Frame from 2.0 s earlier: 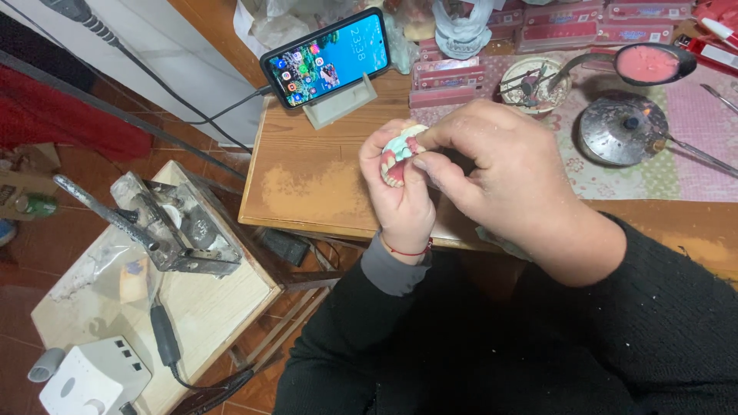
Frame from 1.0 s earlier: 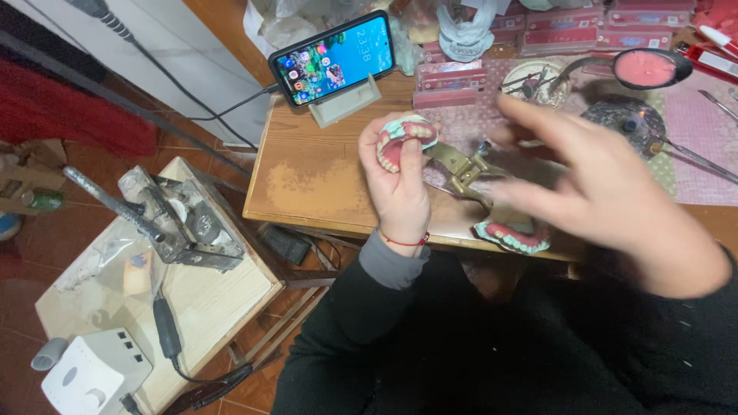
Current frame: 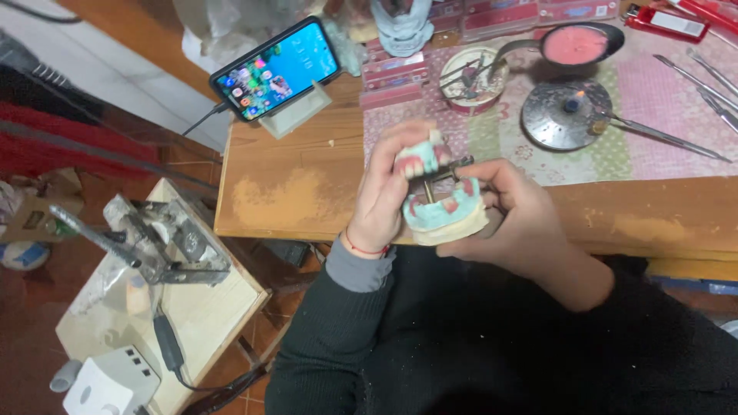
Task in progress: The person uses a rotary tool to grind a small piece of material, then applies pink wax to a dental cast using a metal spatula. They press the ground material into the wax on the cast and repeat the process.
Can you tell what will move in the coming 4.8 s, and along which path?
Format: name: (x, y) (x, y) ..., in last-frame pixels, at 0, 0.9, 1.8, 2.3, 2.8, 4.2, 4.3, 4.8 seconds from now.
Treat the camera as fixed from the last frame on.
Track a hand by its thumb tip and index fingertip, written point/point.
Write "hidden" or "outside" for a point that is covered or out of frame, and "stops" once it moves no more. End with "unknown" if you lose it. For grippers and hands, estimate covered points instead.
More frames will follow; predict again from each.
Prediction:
dental casts on brass hinged articulator: (436, 190) (451, 200) (445, 202) (452, 205) stops
left hand: (407, 176)/(424, 136) (465, 275)/(453, 173) (470, 231)/(446, 175) (470, 235)/(451, 177) (470, 238)/(453, 181) (467, 239)/(453, 182) (467, 240)/(452, 182) (467, 240)/(439, 169)
right hand: (451, 258)/(461, 178) (462, 249)/(476, 185) (464, 249)/(481, 165) (461, 243)/(481, 190) (462, 245)/(478, 193) (463, 242)/(479, 196) (464, 243)/(483, 193) (466, 253)/(473, 228)

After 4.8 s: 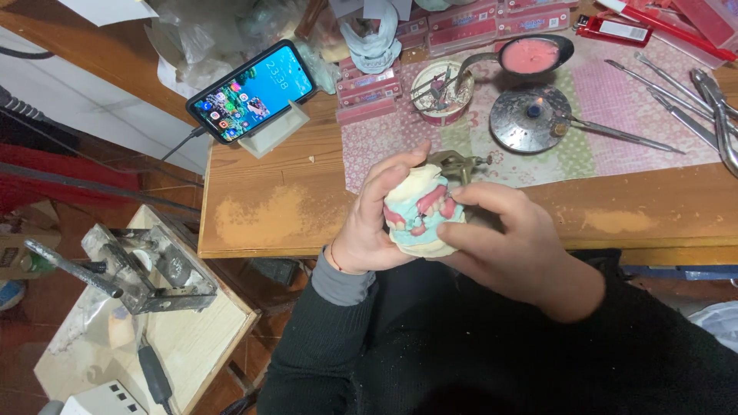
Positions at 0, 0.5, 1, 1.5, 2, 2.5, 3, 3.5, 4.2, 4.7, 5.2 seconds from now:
dental casts on brass hinged articulator: (424, 207) (422, 201) (435, 195) (425, 212) (393, 210) (383, 217) (383, 220) (381, 221) (382, 221) (396, 215) (403, 220)
left hand: (442, 239)/(408, 171) (444, 232)/(404, 170) (452, 231)/(421, 162) (396, 193)/(430, 162) (344, 180)/(389, 158) (350, 191)/(393, 166) (352, 195)/(395, 171) (351, 198)/(395, 174) (348, 194)/(393, 171) (341, 183)/(385, 163) (373, 201)/(409, 176)
right hand: (442, 251)/(446, 226) (439, 251)/(455, 208) (434, 244)/(469, 165) (440, 263)/(467, 182) (413, 226)/(419, 195) (391, 209)/(398, 201) (395, 212)/(397, 206) (395, 215)/(392, 209) (393, 211)/(393, 204) (453, 269)/(436, 195) (424, 250)/(430, 164)

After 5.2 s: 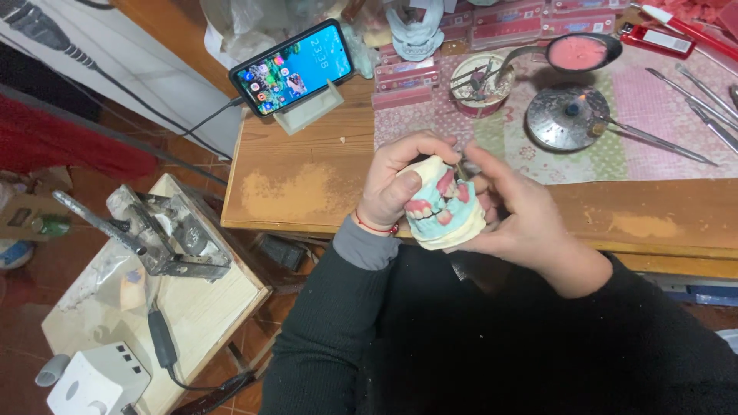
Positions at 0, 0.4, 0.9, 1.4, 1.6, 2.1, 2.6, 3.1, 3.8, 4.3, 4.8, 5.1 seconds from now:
dental casts on brass hinged articulator: (443, 203) (450, 198) (447, 189) (442, 189) (443, 188) (454, 176) (446, 170) stops
small ivory denture tooth: (343, 139) (343, 139) (343, 139) (343, 139) (343, 139) (343, 139) (343, 139) (377, 173) (446, 240) (463, 243) (479, 247) (488, 249)
left hand: (418, 180)/(452, 161) (432, 183)/(456, 148) (450, 228)/(450, 141) (440, 235)/(454, 142) (442, 230)/(454, 141) (458, 236)/(459, 152) (450, 236)/(436, 157) (336, 146)/(339, 132) (449, 245)/(435, 228) (485, 251)/(484, 242) (495, 257)/(493, 251) (494, 265)/(488, 252)
right hand: (453, 239)/(469, 153) (450, 235)/(468, 166) (459, 230)/(483, 146) (456, 233)/(482, 142) (459, 232)/(485, 142) (454, 218)/(487, 133) (472, 221)/(485, 135) (499, 204)/(513, 152) (470, 244)/(452, 236) (492, 250)/(481, 249) (507, 252)/(497, 250) (507, 257)/(495, 255)

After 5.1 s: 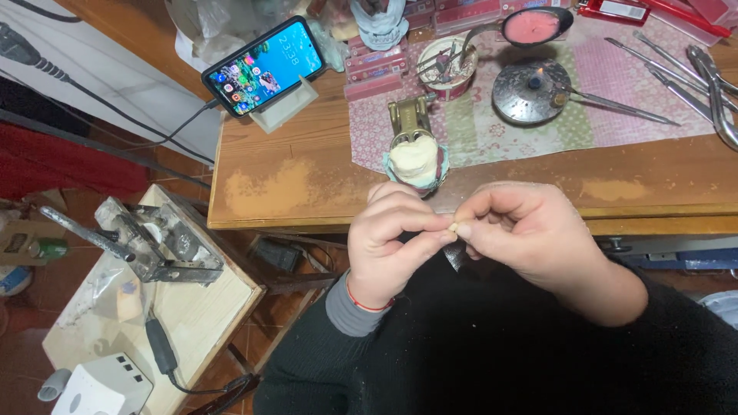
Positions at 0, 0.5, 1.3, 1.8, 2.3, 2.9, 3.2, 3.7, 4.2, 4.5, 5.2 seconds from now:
small ivory denture tooth: (453, 227) (452, 227) (373, 238) (351, 259) hidden hidden hidden hidden hidden hidden (208, 365)
black corded rotary handpiece: (159, 342) (159, 342) (159, 342) (159, 342) (159, 342) (159, 342) (159, 342) (149, 346) (223, 303) (227, 306) (208, 346)
left hand: (455, 239)/(447, 227) (454, 236)/(451, 220) (378, 247)/(375, 235) (353, 271)/(344, 263) (266, 363)/(258, 365) (204, 411)/(198, 407) (157, 377)/(168, 372) (178, 352)/(182, 347) (192, 355)/(190, 351) (166, 341)/(175, 340) (198, 371)/(193, 370)
right hand: (470, 233)/(460, 232) (473, 233)/(464, 233) outside/(578, 3) (505, 102)/(519, 105) (327, 310)/(323, 309) (254, 359)/(261, 362) (244, 339)/(260, 331) (231, 336)/(252, 333) (219, 310)/(228, 316) (215, 302)/(218, 300) (216, 357)/(197, 338)

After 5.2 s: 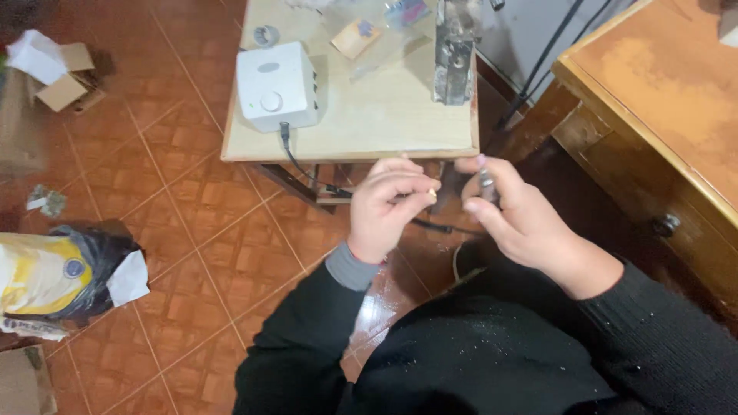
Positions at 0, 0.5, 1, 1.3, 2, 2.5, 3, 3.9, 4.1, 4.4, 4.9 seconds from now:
small ivory denture tooth: (432, 194) (442, 225) (439, 229) stops
black corded rotary handpiece: (488, 190) (471, 229) (463, 233) stops
left hand: (436, 193)/(431, 187) (450, 229)/(444, 217) (444, 232)/(439, 222) (442, 234)/(436, 225) (442, 235)/(436, 225) (438, 233)/(437, 223) stops
right hand: (470, 202)/(464, 168) (438, 234)/(473, 235) (435, 237)/(470, 242) (434, 237)/(467, 242) stops

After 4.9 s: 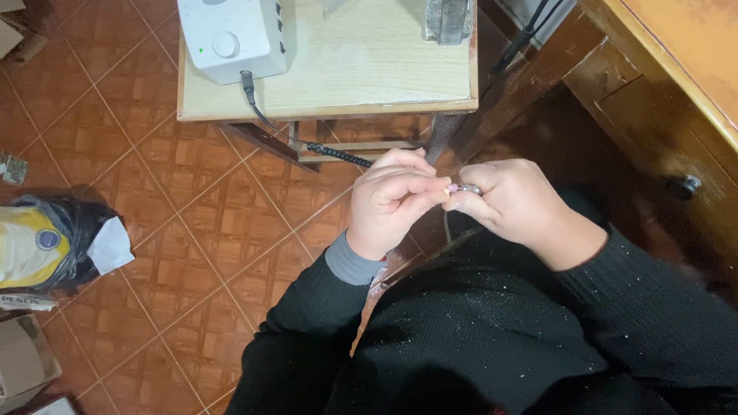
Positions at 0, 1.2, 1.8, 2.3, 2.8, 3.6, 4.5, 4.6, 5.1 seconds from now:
black corded rotary handpiece: (473, 189) (492, 188) (529, 145) (547, 167) (529, 120) (359, 22) (369, 47) stops
left hand: (446, 192)/(446, 179) (454, 188)/(452, 178) (368, 92)/(363, 96) (310, 54)/(318, 49) (501, 197)/(501, 186) (367, 69)/(363, 71) outside outside outside
right hand: (442, 195)/(475, 199) (456, 188)/(460, 198) (505, 164)/(513, 151) (512, 140)/(515, 129) (499, 85)/(509, 62) (596, 197)/(596, 181) outside outside outside

